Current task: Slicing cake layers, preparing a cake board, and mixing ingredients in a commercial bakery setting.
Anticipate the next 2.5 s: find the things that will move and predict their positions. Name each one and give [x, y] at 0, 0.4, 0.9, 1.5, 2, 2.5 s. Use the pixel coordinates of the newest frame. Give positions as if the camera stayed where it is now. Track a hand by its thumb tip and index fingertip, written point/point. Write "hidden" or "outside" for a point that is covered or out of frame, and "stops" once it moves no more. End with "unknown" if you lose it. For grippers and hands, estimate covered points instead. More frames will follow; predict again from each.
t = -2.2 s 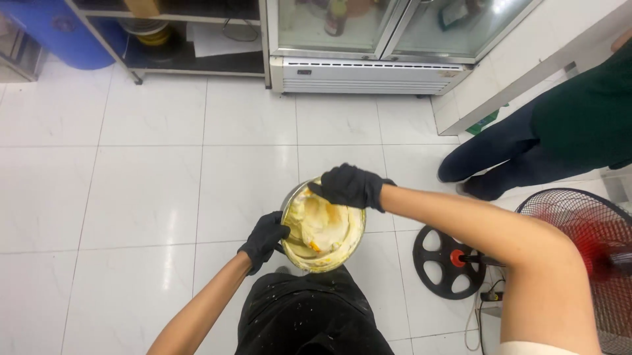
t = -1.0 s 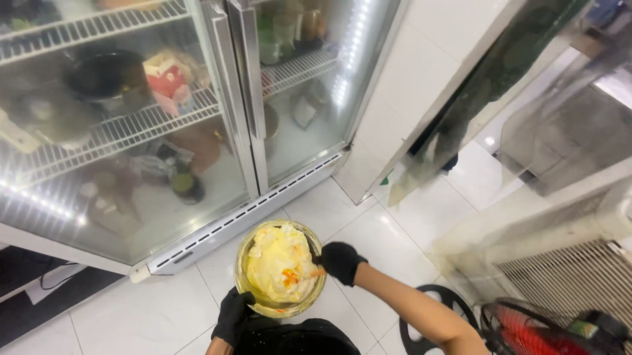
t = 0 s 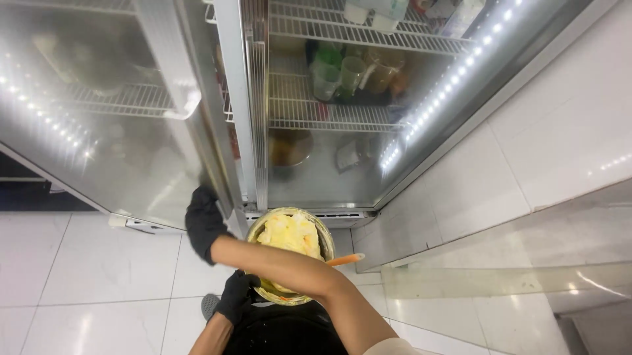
metal mixing bowl of cream: [290, 252] [257, 241] [154, 259] [121, 243] [139, 224] [149, 222]
orange-handled spatula: [338, 261] [308, 244] [214, 245] [187, 239] [206, 228] [214, 227]
left glass fridge door: [118, 118] outside stops
red and pink cream carton: [211, 81] [211, 81] [220, 79] [180, 96] [135, 134] [152, 128]
left hand: [254, 281]/[257, 271] [218, 281]/[222, 274] [120, 298]/[124, 287] [74, 283]/[82, 274] [90, 267]/[97, 259] [102, 265]/[111, 254]
right hand: [214, 202]/[216, 194] [198, 289]/[180, 269] [212, 107]/[247, 84] [198, 123]/[208, 87] [189, 160]/[162, 123] [190, 165]/[184, 118]

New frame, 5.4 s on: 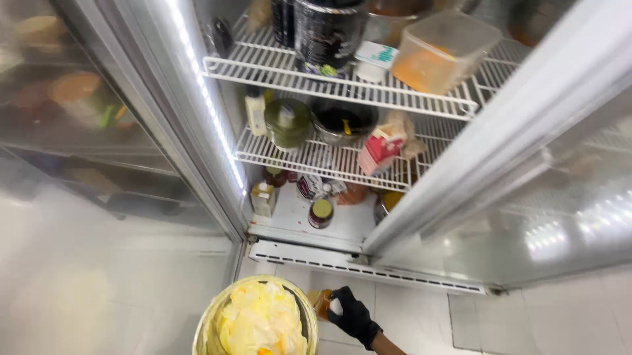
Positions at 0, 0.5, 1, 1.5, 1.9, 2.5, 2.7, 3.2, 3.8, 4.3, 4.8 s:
metal mixing bowl of cream: hidden hidden outside outside [96, 227] [174, 135] stops
orange-handled spatula: hidden hidden outside outside [134, 210] [207, 121] stops
orange syrup bottle with yellow label: [322, 304] [291, 343] outside outside outside outside [8, 110] outside [27, 125] [55, 111] [81, 104]
white bottle cap: [336, 307] [307, 345] outside outside outside outside outside outside outside [41, 43] [121, 95]

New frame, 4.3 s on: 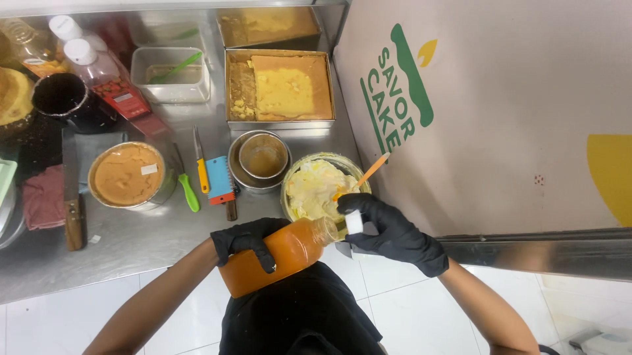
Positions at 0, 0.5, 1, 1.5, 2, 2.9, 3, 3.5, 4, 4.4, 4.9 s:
orange syrup bottle with yellow label: [275, 257] [260, 225] [254, 222] [250, 220] [248, 221] [249, 215] [249, 215] [256, 215] [286, 241] [306, 240] [298, 258]
white bottle cap: [354, 223] [393, 226] [391, 232] [390, 234] [392, 233] [389, 230] [389, 230] [388, 231] [377, 205] [364, 188] [333, 209]
left hand: [270, 270]/[297, 230] [271, 234]/[280, 208] [269, 227]/[276, 207] [268, 221]/[268, 199] [262, 215]/[267, 201] [262, 215]/[269, 202] [263, 215]/[270, 200] [264, 222]/[271, 190] [257, 239]/[272, 216] [270, 247]/[286, 221] [295, 263]/[310, 227]
right hand: [350, 240]/[342, 207] [382, 243]/[389, 218] [381, 250]/[386, 226] [379, 251]/[384, 227] [380, 250]/[387, 226] [379, 247]/[382, 223] [379, 247]/[382, 223] [378, 248]/[381, 224] [375, 215]/[373, 198] [363, 193]/[360, 179] [343, 230]/[316, 202]

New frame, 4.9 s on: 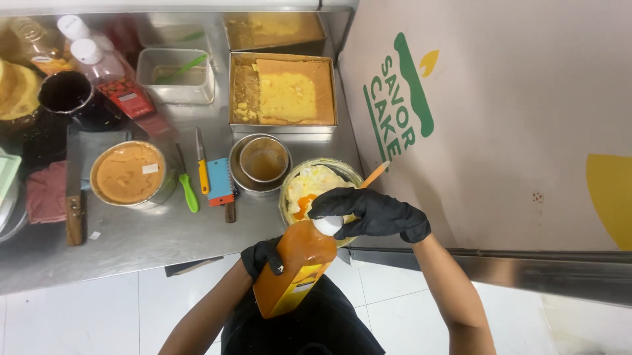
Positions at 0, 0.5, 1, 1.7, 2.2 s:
metal mixing bowl of cream: [320, 197] [320, 197] [320, 197] [320, 197] [321, 229]
orange-handled spatula: [372, 177] [372, 177] [372, 177] [365, 211] [362, 255]
orange syrup bottle with yellow label: [294, 267] [300, 254] [365, 114] [345, 139] [345, 139]
white bottle cap: [328, 223] [340, 226] [378, 92] [357, 118] [357, 118]
left hand: [290, 273]/[308, 236] [301, 277]/[300, 222] [365, 139]/[353, 103] [304, 250]/[295, 238] [295, 244]/[299, 235]
right hand: [338, 242]/[313, 214] [342, 198]/[350, 224] [378, 266]/[360, 267] [371, 205]/[374, 205] [378, 265]/[376, 259]

